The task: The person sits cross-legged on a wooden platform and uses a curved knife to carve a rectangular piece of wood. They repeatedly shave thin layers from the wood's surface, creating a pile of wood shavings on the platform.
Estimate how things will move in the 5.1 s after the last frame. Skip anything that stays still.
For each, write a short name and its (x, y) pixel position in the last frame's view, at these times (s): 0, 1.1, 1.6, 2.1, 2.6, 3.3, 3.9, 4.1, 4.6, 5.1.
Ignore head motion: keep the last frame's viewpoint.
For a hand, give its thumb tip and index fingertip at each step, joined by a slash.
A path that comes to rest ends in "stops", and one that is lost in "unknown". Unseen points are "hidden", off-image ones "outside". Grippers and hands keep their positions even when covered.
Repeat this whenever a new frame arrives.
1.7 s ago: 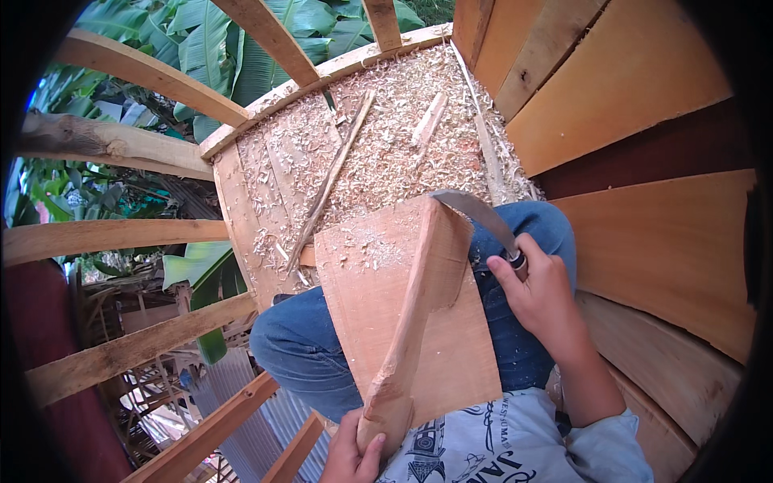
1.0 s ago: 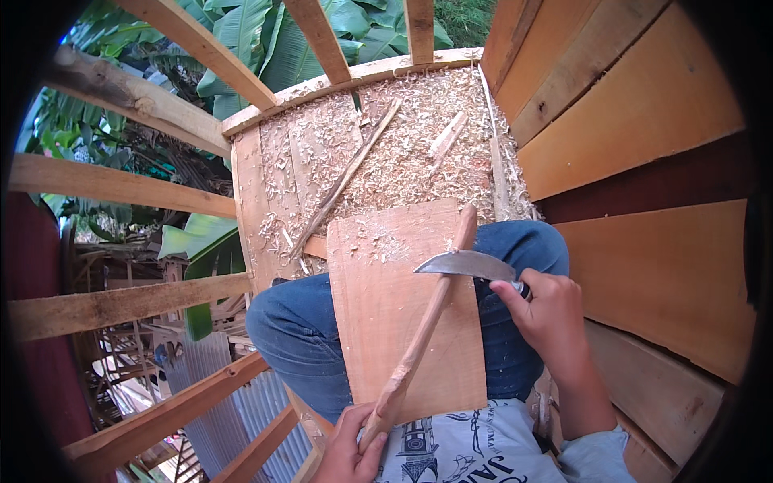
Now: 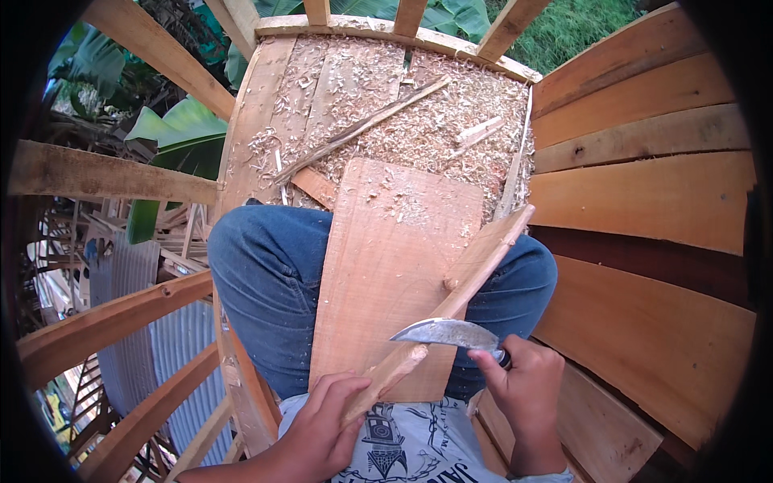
curved knife with dark handle: (469, 336) (529, 299) (508, 303) (560, 265) (467, 331) (517, 315) (465, 351) (508, 302) (452, 334) (523, 271)
right hand: (468, 353)/(507, 365) (530, 325)/(542, 347) (507, 324)/(534, 342) (547, 294)/(561, 321) (478, 383)/(483, 369) (518, 366)/(524, 345) (484, 384)/(489, 369) (494, 348)/(500, 337) (484, 352)/(489, 342) (503, 324)/(512, 317)

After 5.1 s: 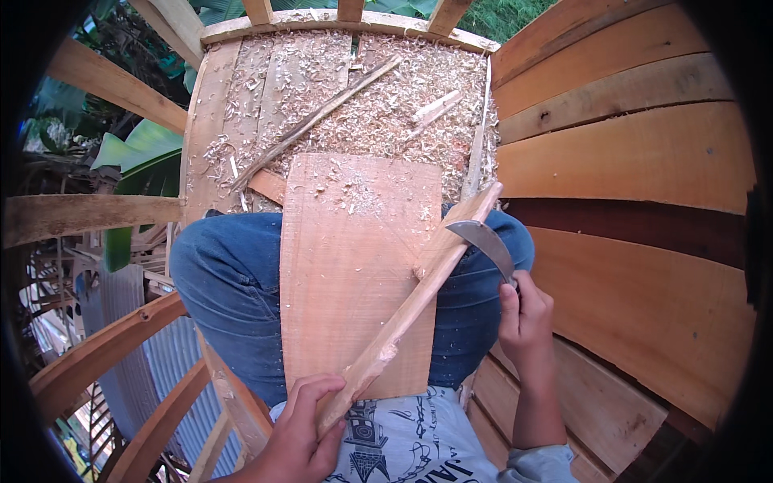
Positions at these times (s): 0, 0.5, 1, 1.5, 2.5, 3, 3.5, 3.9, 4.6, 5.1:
curved knife with dark handle: (495, 250) (517, 234) (420, 312) (429, 318) (411, 335) (468, 280) (416, 339) (465, 264) (427, 299) (453, 236)
notched wooden carving piece: (419, 299) (420, 297) (409, 285) (413, 293) (422, 298) (425, 299) (424, 298) (418, 292) (416, 293) (394, 285)
left hand: (337, 421)/(340, 384) (337, 421)/(337, 382) (334, 419)/(334, 380) (337, 422)/(337, 383) (339, 424)/(342, 383) (340, 424)/(342, 383) (344, 422)/(343, 383) (341, 421)/(338, 381) (338, 421)/(337, 382) (330, 415)/(325, 376)
right hand: (479, 309)/(489, 301) (509, 278)/(510, 278) (439, 325)/(462, 325) (459, 322)/(487, 331) (443, 332)/(488, 341) (468, 302)/(502, 318) (443, 325)/(480, 328) (459, 283)/(485, 300) (448, 293)/(474, 295) (448, 271)/(472, 285)

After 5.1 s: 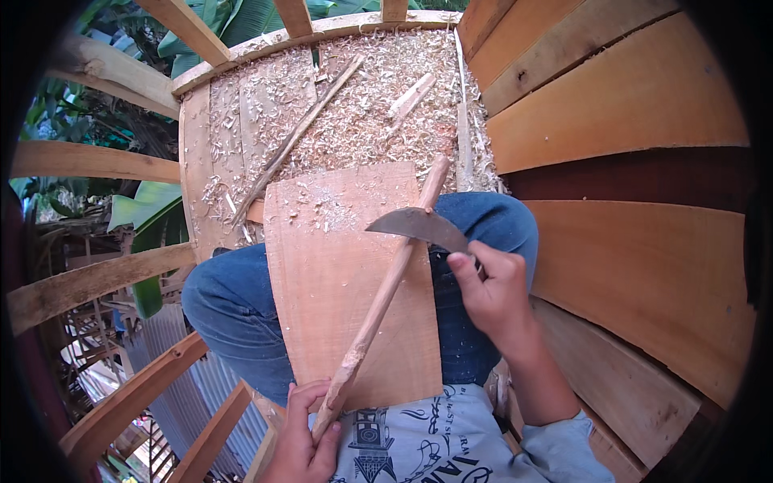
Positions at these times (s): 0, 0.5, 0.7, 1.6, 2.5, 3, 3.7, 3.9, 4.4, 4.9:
curved knife with dark handle: (437, 231) (460, 173) (395, 255) (459, 174) (379, 345) (415, 280) (440, 259) (382, 327) (413, 292) (467, 226)
notched wooden carving piece: (386, 291) (377, 286) (376, 290) (323, 280) (355, 284) (354, 285) (357, 286) stops
left hand: (337, 424)/(329, 389) (334, 424)/(324, 389) (333, 424)/(321, 388) (290, 425)/(276, 375) (330, 409)/(309, 358) stops
right hand: (435, 269)/(469, 278) (434, 238)/(459, 253) (429, 244)/(453, 257) (455, 208)/(459, 246) (389, 359)/(429, 357) (414, 304)/(461, 314) (435, 287)/(472, 299) (385, 336)/(433, 333) (412, 309)/(454, 315) (444, 265)/(483, 282)

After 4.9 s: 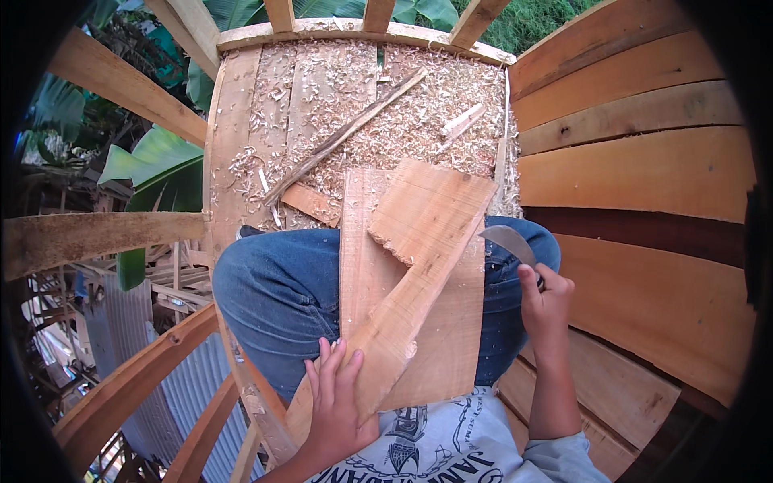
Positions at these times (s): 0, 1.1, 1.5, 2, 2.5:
curved knife with dark handle: (518, 248) (503, 256) (442, 332) (444, 322) (461, 276)
right hand: (498, 277)/(520, 295) (500, 283)/(531, 301) (459, 340)/(493, 343) (451, 338)/(490, 339) (461, 295)/(500, 305)

